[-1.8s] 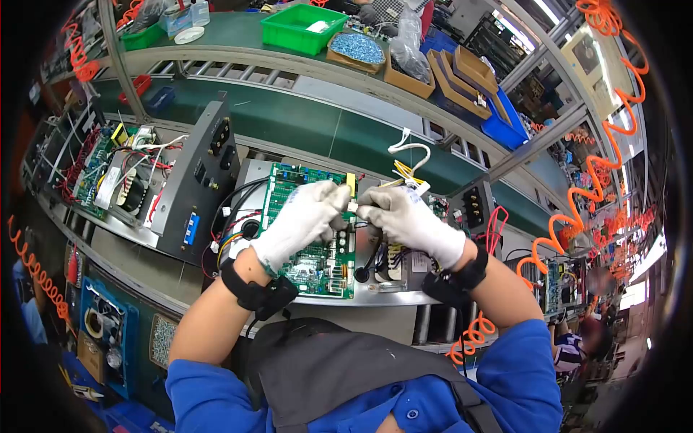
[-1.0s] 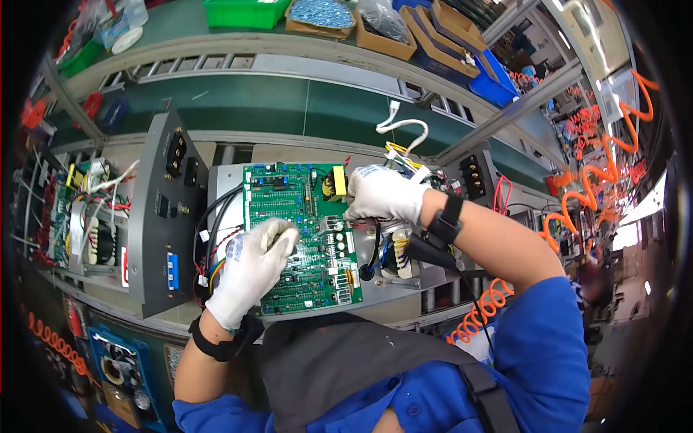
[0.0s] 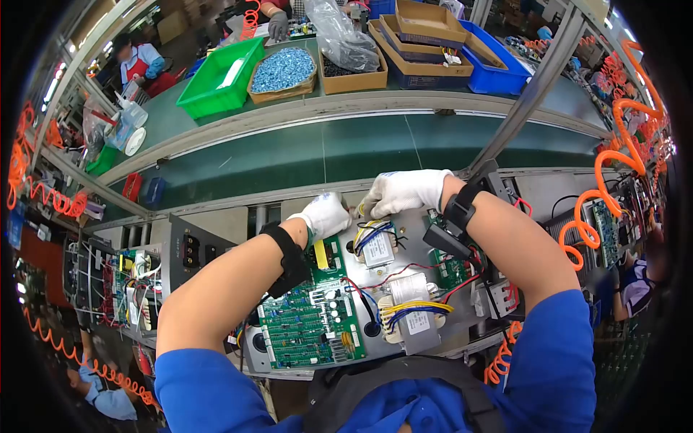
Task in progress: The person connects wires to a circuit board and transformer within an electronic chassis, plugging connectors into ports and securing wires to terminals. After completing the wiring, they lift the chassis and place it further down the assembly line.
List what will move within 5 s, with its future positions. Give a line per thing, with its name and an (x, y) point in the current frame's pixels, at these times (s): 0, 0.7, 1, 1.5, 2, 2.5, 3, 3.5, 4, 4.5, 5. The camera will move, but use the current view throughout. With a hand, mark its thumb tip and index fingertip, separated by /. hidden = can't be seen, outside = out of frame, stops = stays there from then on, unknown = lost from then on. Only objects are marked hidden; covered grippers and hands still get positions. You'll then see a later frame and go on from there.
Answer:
red and black twisted wire: (344, 233) (406, 234) (413, 272) (415, 258) (410, 261) (413, 251) (400, 262) stops
black sleeved cables with white plugs: (238, 276) (238, 276) (238, 276) (238, 276) (238, 276) (238, 276) (238, 276) (245, 264) (239, 276) (224, 236) (233, 239)
left hand: (345, 226)/(339, 218) (419, 252)/(404, 226) (403, 258)/(410, 236) (327, 275)/(329, 256) (252, 306)/(254, 290) (204, 335)/(197, 308) (251, 347)/(221, 324) (235, 292)/(219, 271) (242, 305)/(238, 284) (212, 310)/(200, 288) (222, 258)/(225, 242)
right hand: (376, 216)/(368, 216) (418, 229)/(396, 216) (413, 261)/(398, 236) (464, 219)/(466, 212) (463, 219)/(466, 214) (457, 217)/(462, 207) (356, 371)/(345, 353) (369, 354)/(354, 335) (319, 378)/(298, 340) (229, 235)/(231, 227) (226, 248)/(225, 240)

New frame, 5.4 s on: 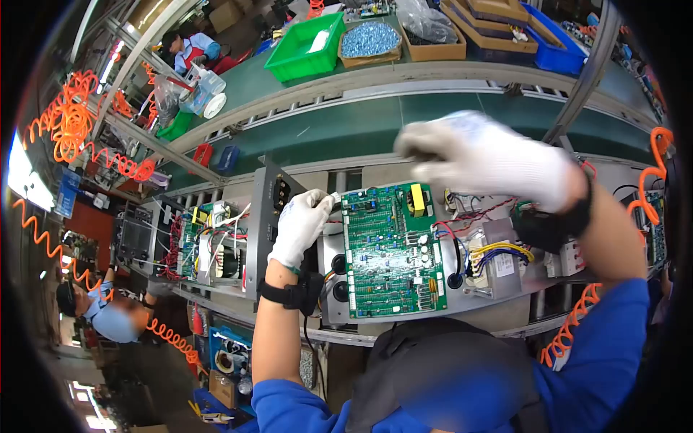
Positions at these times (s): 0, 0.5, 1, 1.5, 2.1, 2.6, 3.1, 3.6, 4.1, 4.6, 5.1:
thin red and black lead with white plug: (327, 238) (327, 238) (327, 238) (327, 238) (335, 239) (339, 227) (344, 215) (341, 216) (339, 218) stops
left hand: (333, 197)/(329, 204) (340, 199)/(331, 206) (346, 200)/(337, 209) (316, 238)/(306, 223) (337, 244)/(334, 223) (339, 229)/(342, 226) (344, 214)/(336, 218) (342, 218)/(334, 222) (345, 219)/(342, 225) (335, 230)/(317, 205) (322, 224)/(322, 211)
right hand: (423, 171)/(421, 157) (584, 225)/(577, 207) (590, 234)/(580, 213) (603, 274)/(597, 260) (489, 312)/(480, 293) (605, 240)/(599, 223) (612, 246)/(613, 228) (612, 241)/(609, 226) (571, 243)/(565, 224) (497, 215)/(497, 199) (534, 196)/(531, 181)

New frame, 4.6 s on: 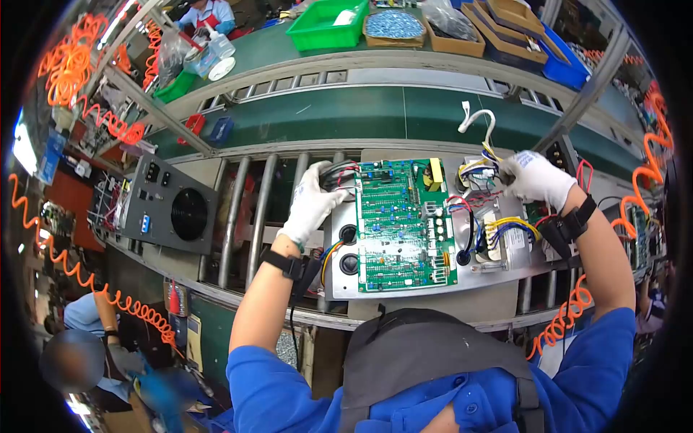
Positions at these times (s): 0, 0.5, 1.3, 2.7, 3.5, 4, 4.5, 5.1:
yellow, blue and red wire bundle: (328, 258) (328, 258) (328, 258) (343, 276) (337, 248) hidden hidden (333, 259)
white cable tie: hidden hidden hidden hidden hidden hidden (577, 332) (573, 316)
left hand: (347, 197)/(328, 171) (333, 191)/(331, 179) (330, 202)/(316, 175) (371, 343)/(376, 305) (361, 275)/(348, 275) (392, 278)/(379, 275) (384, 275)/(370, 277) (431, 345)/(443, 317)
right hand: (509, 194)/(508, 180) (545, 177)/(542, 164) (576, 178)/(569, 162) (383, 346)/(376, 338) (652, 299)/(648, 296) (599, 347)/(604, 343) (576, 337)/(579, 335) (608, 321)/(611, 314)

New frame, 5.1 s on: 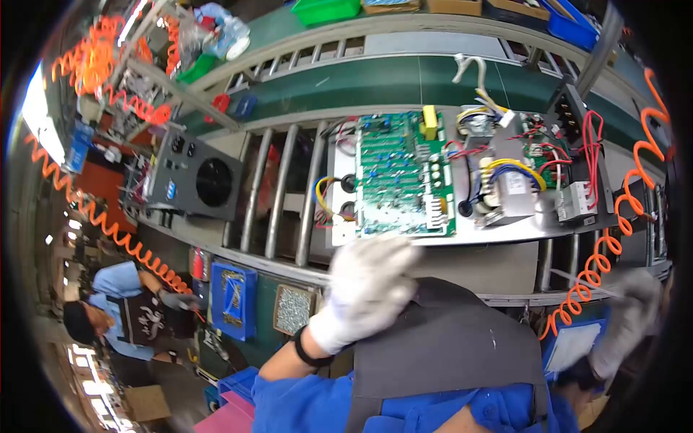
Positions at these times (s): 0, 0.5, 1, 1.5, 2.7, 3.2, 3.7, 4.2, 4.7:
yellow, blue and red wire bundle: (324, 193) (324, 193) (339, 203) (358, 198) (353, 202) (358, 197) stops
white cable tie: (585, 284) (499, 271) (411, 254) (363, 242) (326, 222) (331, 219) (333, 223) (343, 234) (352, 242)
left hand: (407, 283)/(413, 247) (347, 280)/(340, 282) (316, 231)/(324, 216) (340, 232)/(344, 221) (314, 230)/(323, 211) (326, 228)/(333, 210) (322, 221)/(323, 219) (328, 264)/(330, 259) (338, 247)/(349, 239)
right hand: (625, 295)/(628, 287) (352, 262)/(343, 258) (422, 269)/(425, 266) (372, 254)/(377, 256) (334, 235)/(345, 232) (337, 235)/(339, 225) (342, 235)/(347, 232) (348, 241)/(357, 241) (351, 262)/(357, 252)

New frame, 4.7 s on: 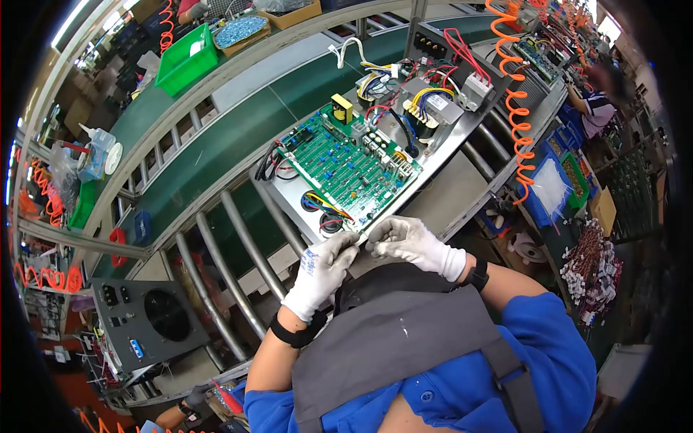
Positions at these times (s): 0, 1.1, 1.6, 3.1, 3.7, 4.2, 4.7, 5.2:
twisted multicolour wire harness with white plugs: hidden hidden hidden hidden hidden (582, 221) (615, 194) (425, 248)
left hand: (351, 253)/(353, 239) (349, 257)/(348, 216) (335, 271)/(345, 261) (323, 260)/(304, 242) (437, 193)/(431, 191) (462, 187)/(452, 185) (480, 229)/(468, 231) (449, 239)/(447, 229)
right hand: (376, 251)/(371, 241) (361, 256)/(360, 251) (339, 260)/(329, 257) (489, 78)/(487, 76) (579, 243)/(577, 244) (574, 220)/(574, 222) (627, 196)/(625, 197) (472, 244)/(465, 232)

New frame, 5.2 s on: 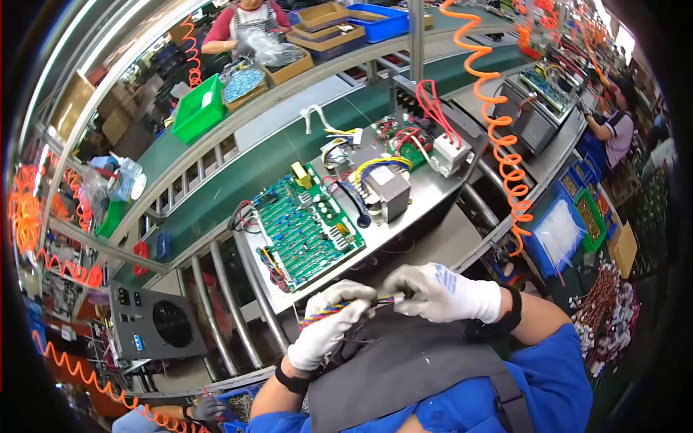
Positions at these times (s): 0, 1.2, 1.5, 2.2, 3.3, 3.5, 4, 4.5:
twisted multicolour wire harness with white plugs: (344, 307) (335, 279) (338, 237) (341, 248) (334, 228) (335, 226) (330, 205) (291, 204)
left hand: (365, 303)/(373, 292) (383, 288)/(385, 278) (367, 228)/(364, 225) (362, 229)/(359, 225) (374, 231)/(372, 221) (369, 229)/(369, 222) (368, 216)/(356, 224) (282, 181)/(301, 180)
right hand: (401, 310)/(393, 297) (393, 282)/(397, 292) (398, 245)/(385, 252) (380, 251)/(371, 233) (371, 227)/(367, 223) (374, 227)/(367, 226) (365, 240)/(365, 234) (372, 239)/(371, 235)

